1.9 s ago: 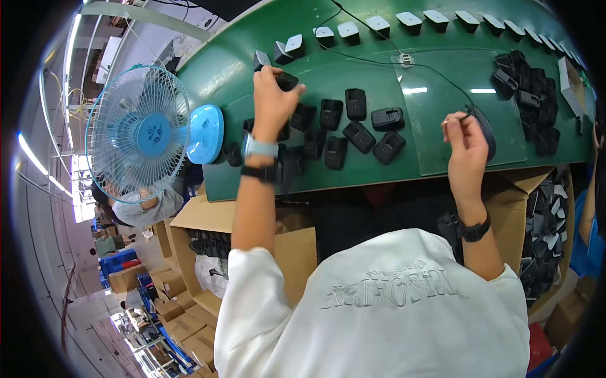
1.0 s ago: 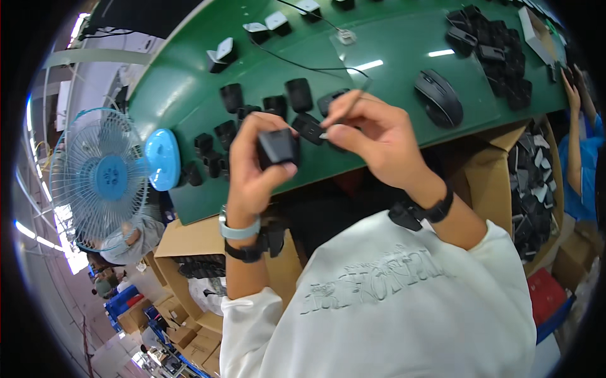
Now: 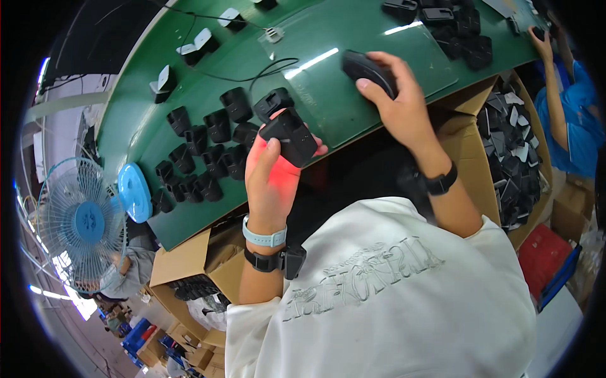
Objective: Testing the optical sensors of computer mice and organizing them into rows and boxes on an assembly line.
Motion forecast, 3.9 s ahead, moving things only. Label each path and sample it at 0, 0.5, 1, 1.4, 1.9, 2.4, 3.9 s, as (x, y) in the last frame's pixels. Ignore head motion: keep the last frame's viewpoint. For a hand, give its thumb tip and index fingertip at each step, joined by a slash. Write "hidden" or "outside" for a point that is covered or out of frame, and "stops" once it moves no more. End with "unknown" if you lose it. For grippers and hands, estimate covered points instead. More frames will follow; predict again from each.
black computer mouse: (369, 75) (309, 126) (384, 62) (387, 67) (387, 67) (387, 67) (381, 64)
black USB cable: (279, 62) (281, 68) (299, 68) (283, 77) (294, 66) (267, 78) (286, 61)
black mouse charging dock: (290, 138) (283, 152) (310, 154) (300, 172) (267, 164) (256, 157) (256, 157)
black mouse charging dock: (159, 92) (159, 92) (159, 92) (159, 92) (159, 92) (156, 95) (302, 143)
left hand: (269, 141)/(292, 114) (296, 166)/(279, 128) (331, 162)/(312, 147) (312, 168)/(295, 162) (285, 157)/(257, 156) (163, 99)/(155, 88) (282, 140)/(307, 115)
right hand: (362, 86)/(368, 58) (300, 162)/(308, 103) (381, 75)/(384, 50) (301, 159)/(303, 151) (306, 155)/(309, 152) (271, 192)/(273, 190) (369, 81)/(378, 49)

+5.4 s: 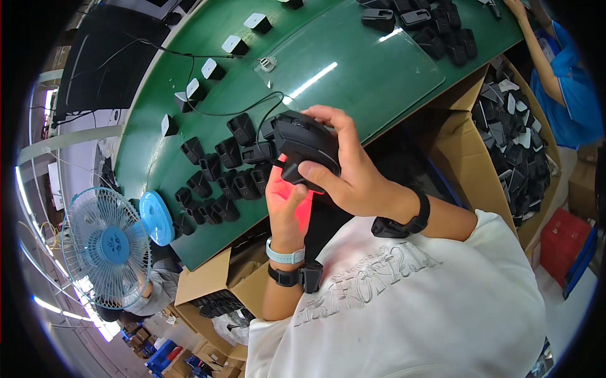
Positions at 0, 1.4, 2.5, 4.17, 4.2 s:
black computer mouse: (307, 146) (377, 76) stops
black USB cable: (265, 98) (276, 78) (273, 72) (302, 95) (301, 96)
black mouse charging dock: (294, 172) (171, 167) (183, 168) stops
black mouse charging dock: (169, 126) (169, 126) hidden (303, 175) (299, 171)
left hand: (303, 186)/(293, 147) (181, 159)/(164, 164) (168, 129)/(165, 118) (325, 180)/(305, 158) (311, 174)/(303, 153)
right hand: (305, 170)/(311, 114) (328, 121)/(329, 117) (308, 128)/(317, 118) (309, 166)/(311, 165) (315, 158)/(319, 153)

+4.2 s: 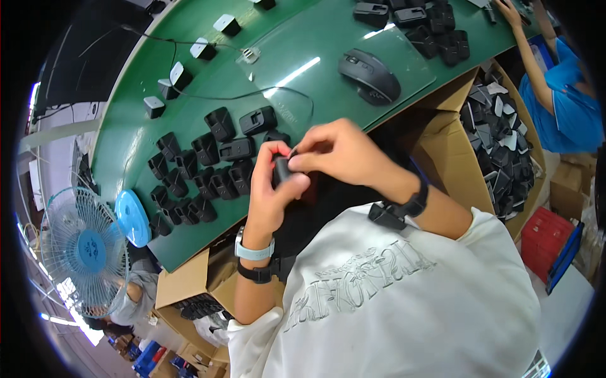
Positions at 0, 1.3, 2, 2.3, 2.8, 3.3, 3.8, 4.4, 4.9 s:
black computer mouse: (369, 77) (300, 128) (352, 79) (362, 80) stops
black USB cable: (287, 90) (261, 82) (251, 79) (262, 88) (250, 103) (244, 88) (258, 88) (231, 102) (267, 95)
black mouse charging dock: (283, 171) (287, 167) (289, 162) (301, 158) (291, 172) (191, 224) (189, 219) (185, 211) (185, 211)
black mouse charging dock: (154, 107) (154, 107) (154, 107) (154, 107) (154, 107) (154, 107) (149, 113) (239, 194) (272, 185)
left hand: (295, 173)/(287, 151) (283, 182)/(267, 145) (310, 174)/(291, 152) (314, 171)/(297, 155) (293, 174)/(274, 164) (193, 229)/(177, 232) (157, 113)/(145, 106) (260, 205)/(232, 178) (294, 195)/(268, 173)
right hand: (300, 156)/(304, 151) (305, 146)/(301, 102) (352, 94)/(354, 62) (337, 125)/(338, 105) (284, 170)/(286, 163) (310, 128)/(313, 130) (294, 153)/(297, 147) (239, 178)/(239, 169) (274, 167)/(278, 161)

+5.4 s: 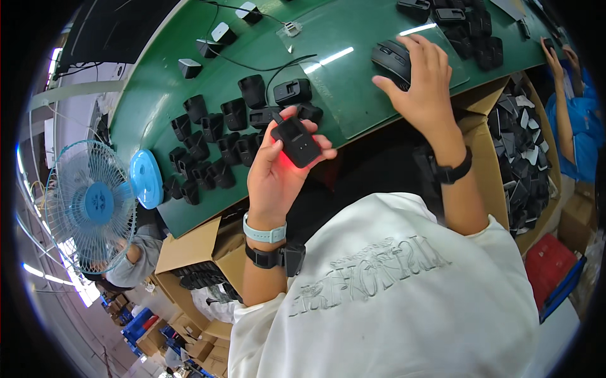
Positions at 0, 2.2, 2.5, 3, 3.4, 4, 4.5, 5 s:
black computer mouse: (394, 64) (395, 63) (395, 63) (395, 63) (394, 62) (342, 96) (395, 62) (404, 61)
black USB cable: (295, 60) (324, 30) (320, 36) (328, 43) (327, 40) (322, 34) (319, 33) (331, 43)
black mouse charging dock: (296, 142) (195, 118) hidden hidden hidden hidden hidden hidden
black mouse charging dock: (189, 68) (179, 85) (200, 109) (300, 149) (306, 129) (313, 130) (310, 132) (327, 138)
left hand: (275, 138)/(297, 108) (180, 92)/(178, 77) (217, 107)/(201, 99) (321, 155)/(300, 134) (283, 122)/(313, 96) (324, 139)/(301, 105) (333, 149)/(318, 121) (332, 141)/(324, 120)
right hand: (379, 73)/(394, 43) (348, 89)/(347, 86) (311, 110)/(308, 98) (306, 133)/(310, 127) (377, 75)/(391, 48) (330, 120)/(340, 73) (392, 74)/(399, 45) (340, 116)/(345, 111)

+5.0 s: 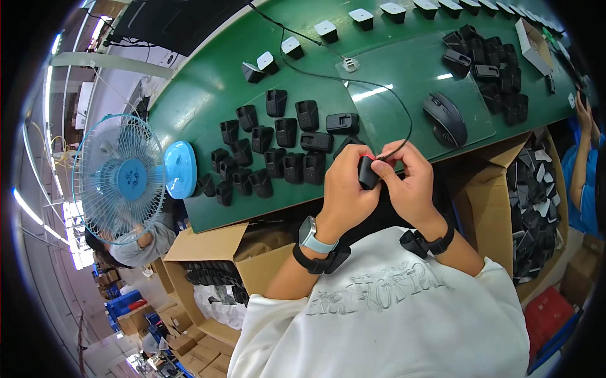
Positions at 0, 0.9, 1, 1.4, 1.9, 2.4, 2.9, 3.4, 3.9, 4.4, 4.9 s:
black computer mouse: (445, 119) (445, 119) (445, 119) (445, 119) (445, 119) (445, 109) (378, 150) (442, 112) (447, 118) stops
black USB cable: (386, 89) (416, 74) (417, 74) (394, 82) (404, 95) (401, 87) (393, 81) (394, 79) (378, 78) (376, 83) (394, 71)
black mouse charging dock: (368, 172) (323, 91) stops
black mouse charging dock: (252, 73) (245, 79) (244, 86) (310, 164) (347, 176) (359, 154) (351, 168) (343, 156) (348, 181) (347, 195) (194, 159)
left hand: (372, 175)/(368, 156) (246, 87)/(248, 78) (248, 89)/(239, 75) (324, 169)/(307, 145) (368, 182)/(345, 158) (337, 152)/(358, 135) (359, 185)/(346, 146) (362, 169)/(353, 145) (363, 182)/(354, 165) (361, 188)/(357, 171) (204, 161)/(195, 153)
right hand: (383, 155)/(388, 151) (426, 122)/(426, 118) (419, 124)/(420, 118) (337, 154)/(340, 147) (352, 164)/(357, 162) (435, 116)/(449, 96) (366, 175)/(382, 126) (440, 124)/(448, 98) (358, 174)/(362, 165) (363, 173)/(365, 169) (411, 138)/(411, 137)

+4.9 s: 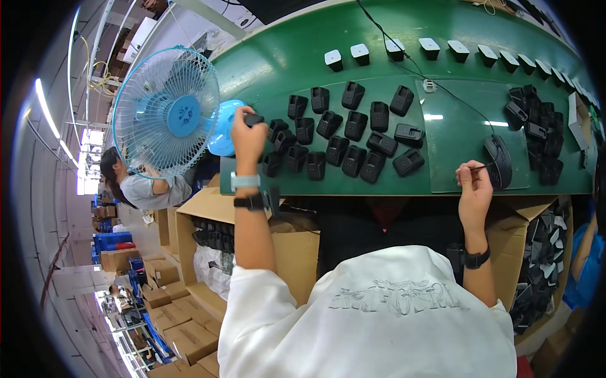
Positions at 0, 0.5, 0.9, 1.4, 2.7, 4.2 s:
black computer mouse: (498, 161) (498, 161) (498, 161) (498, 161) (472, 163) (503, 157)
black USB cable: (466, 104) (467, 105) (469, 106) (478, 117) (463, 110) (465, 121)
black mouse charging dock: (333, 60) (333, 60) (333, 60) (358, 111) (421, 173) (407, 192)
left hand: (261, 125)/(255, 115) (255, 117)/(253, 111) (313, 69)/(301, 57) (375, 123)/(368, 100) (421, 172)/(426, 154) (419, 195)/(414, 180)
right hand: (464, 167)/(463, 166) (448, 170)/(450, 171) (447, 173)/(450, 174) (441, 173)/(444, 165) (472, 162)/(473, 144) (425, 188)/(433, 188)

